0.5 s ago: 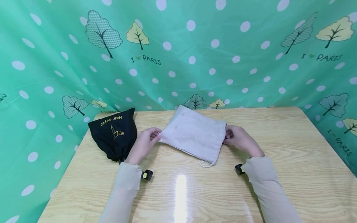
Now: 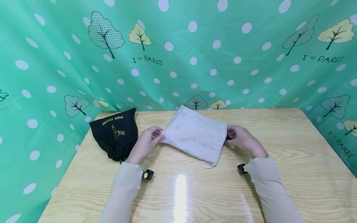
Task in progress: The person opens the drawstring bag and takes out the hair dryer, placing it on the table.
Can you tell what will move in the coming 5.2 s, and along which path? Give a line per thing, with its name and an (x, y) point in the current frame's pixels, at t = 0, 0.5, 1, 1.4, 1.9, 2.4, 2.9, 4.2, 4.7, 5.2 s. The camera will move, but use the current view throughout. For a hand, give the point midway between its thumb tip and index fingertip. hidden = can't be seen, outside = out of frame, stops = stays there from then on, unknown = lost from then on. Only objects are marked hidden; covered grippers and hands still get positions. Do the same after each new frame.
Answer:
right hand: (224, 138) (223, 136) (226, 136) (224, 136) (225, 134) (224, 134) (225, 133) stops

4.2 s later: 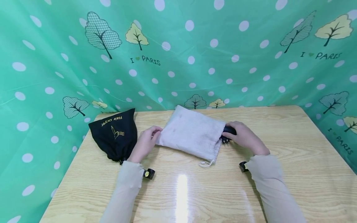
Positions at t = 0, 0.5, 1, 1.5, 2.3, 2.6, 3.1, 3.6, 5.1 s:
right hand: (223, 129) (224, 130) (225, 130) (230, 130) (227, 132) (228, 132) (229, 131) (230, 130) (232, 130)

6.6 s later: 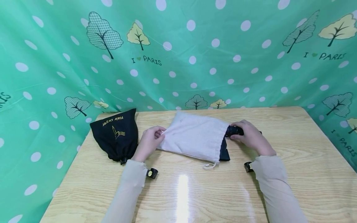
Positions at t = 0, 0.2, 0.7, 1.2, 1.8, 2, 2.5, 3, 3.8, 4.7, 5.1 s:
left hand: (163, 133) (162, 133) (161, 134) (165, 135) (169, 128) (170, 126) (169, 119) (171, 121) (170, 122) (167, 123) (167, 124)

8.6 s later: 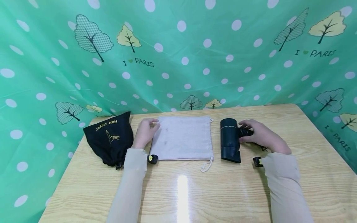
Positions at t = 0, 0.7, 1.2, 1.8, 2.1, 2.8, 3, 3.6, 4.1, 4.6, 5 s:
dark green hair dryer: (232, 137) (232, 137) (232, 137) (233, 135) (234, 134) (236, 131) (237, 130) (239, 128) (240, 128) (242, 125) (245, 123)
left hand: (156, 123) (168, 129) (176, 139) (178, 142) (178, 141) (180, 142) (179, 142) (186, 140) (191, 146) stops
right hand: (238, 132) (241, 133) (244, 134) (246, 134) (248, 133) (252, 130) (253, 129) (255, 132) (257, 132) (260, 131) (263, 131)

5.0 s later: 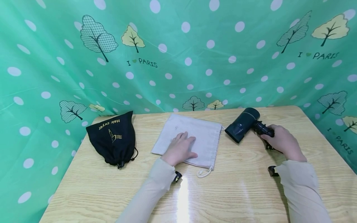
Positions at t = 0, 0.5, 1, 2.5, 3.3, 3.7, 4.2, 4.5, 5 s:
light grey drawstring bag: (189, 140) (190, 140) (190, 140) (194, 141) (197, 142) (198, 142) (202, 142) (206, 142) (206, 142)
dark green hair dryer: (247, 124) (249, 123) (250, 122) (252, 121) (253, 120) (253, 120) stops
left hand: (195, 148) (195, 148) (196, 146) (199, 152) (203, 153) (203, 155) (205, 154) (206, 155) (211, 156)
right hand: (265, 133) (268, 132) (269, 132) (272, 132) (272, 133) (274, 131) stops

